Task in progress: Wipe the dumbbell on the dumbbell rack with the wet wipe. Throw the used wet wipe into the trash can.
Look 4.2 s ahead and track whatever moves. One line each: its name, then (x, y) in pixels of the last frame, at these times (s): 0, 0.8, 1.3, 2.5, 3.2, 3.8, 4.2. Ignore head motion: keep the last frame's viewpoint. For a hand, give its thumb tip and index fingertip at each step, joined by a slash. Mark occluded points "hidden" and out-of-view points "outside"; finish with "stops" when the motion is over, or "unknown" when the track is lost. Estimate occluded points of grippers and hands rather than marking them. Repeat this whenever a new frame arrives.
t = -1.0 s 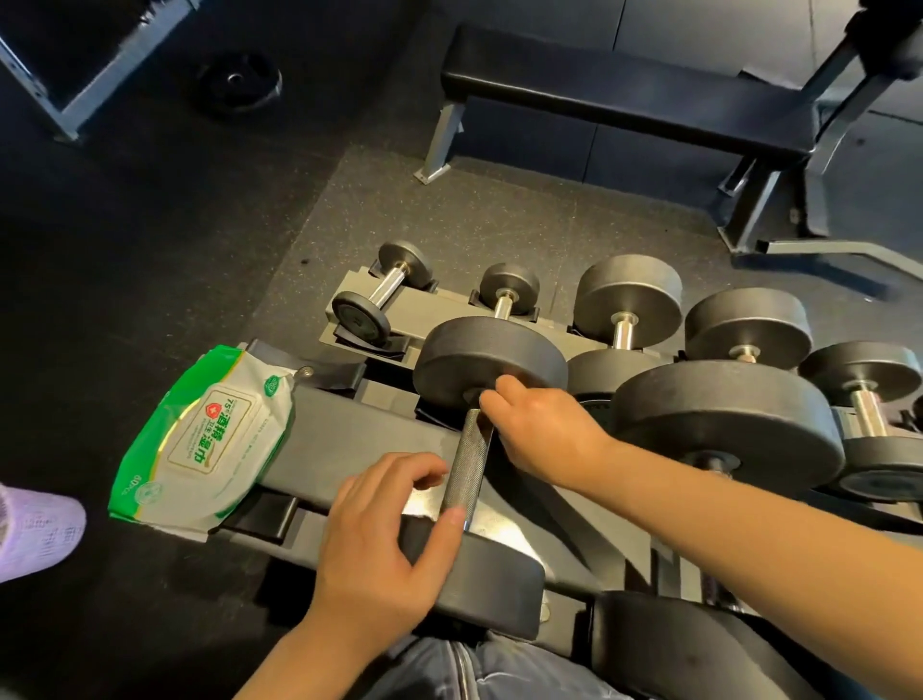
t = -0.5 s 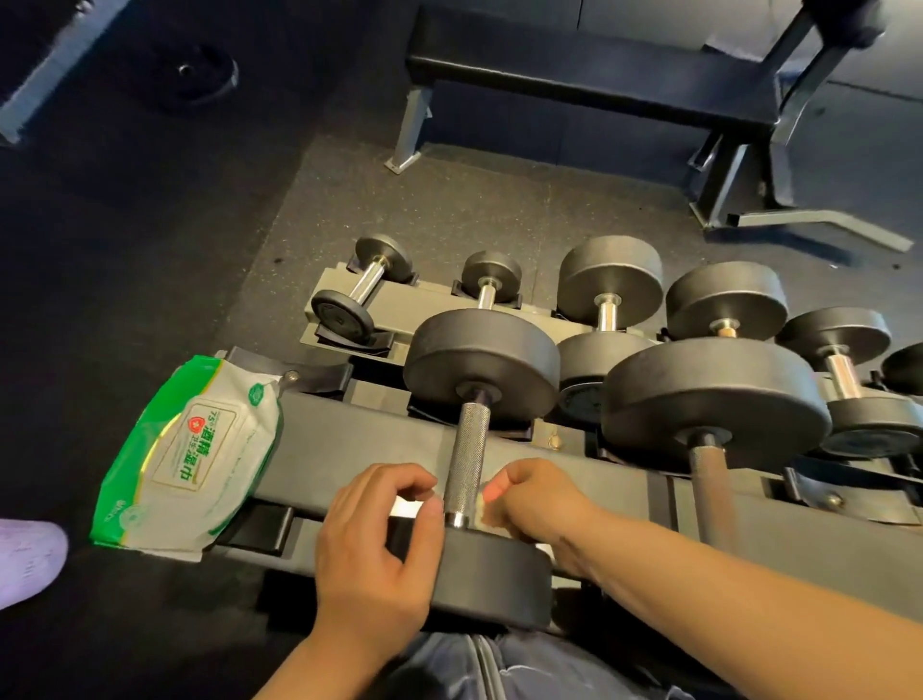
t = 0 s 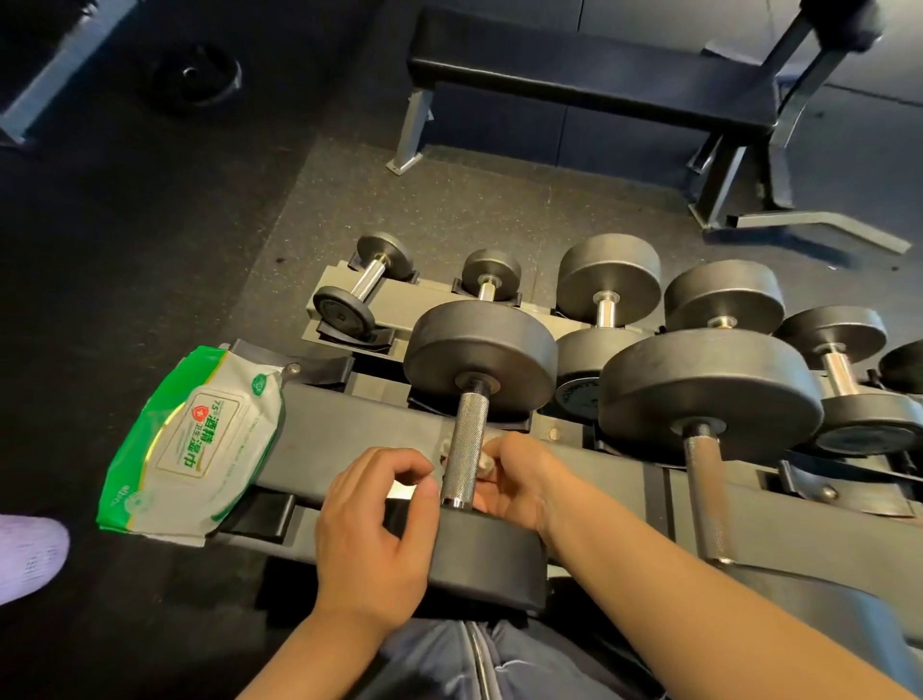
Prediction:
crumpled white wet wipe: (485, 463) (505, 391) (501, 418) (439, 440) (433, 443) (427, 446) (230, 447)
left hand: (433, 477)/(436, 475) (444, 485)/(445, 499) (443, 484)/(447, 494) (427, 461)/(416, 429) (378, 460)/(382, 444) (386, 474)/(383, 467) (178, 520)/(181, 523)
right hand: (479, 457)/(457, 449) (494, 394)/(499, 392) (493, 430)/(491, 419) (447, 453)/(448, 446) (443, 422)/(442, 418) (422, 434)/(425, 447) (209, 435)/(219, 441)

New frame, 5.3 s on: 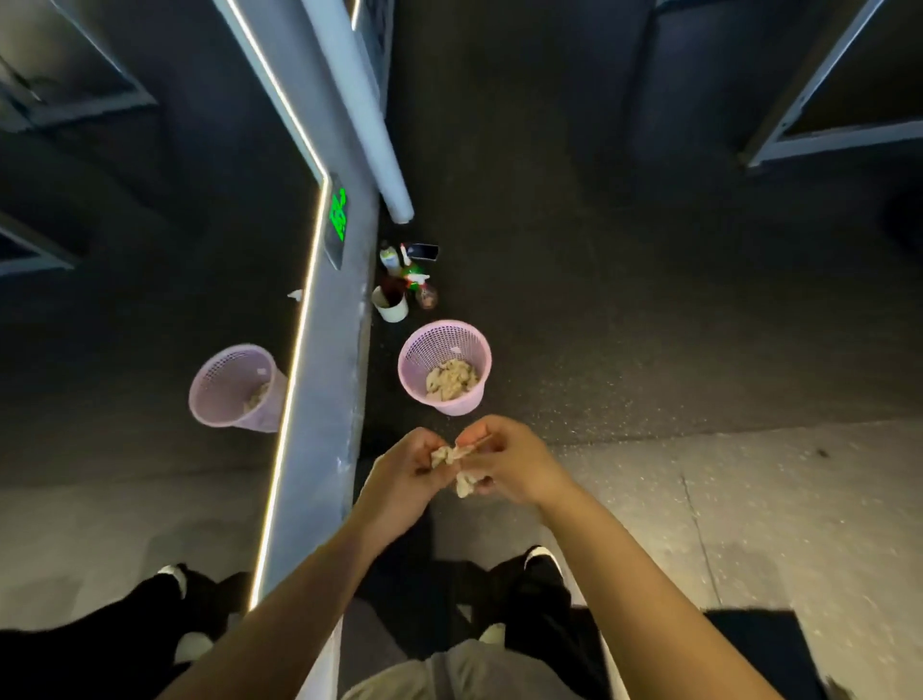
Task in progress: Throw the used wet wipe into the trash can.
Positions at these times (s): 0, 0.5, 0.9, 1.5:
crumpled white wet wipe: (456, 466) (495, 350) (460, 281) (456, 336)
left hand: (464, 458)/(454, 459) (447, 363)/(442, 355) (393, 293)/(391, 292) (418, 356)/(418, 356)
right hand: (456, 466)/(459, 451) (493, 337)/(498, 332) (464, 277)/(463, 271) (459, 338)/(455, 329)

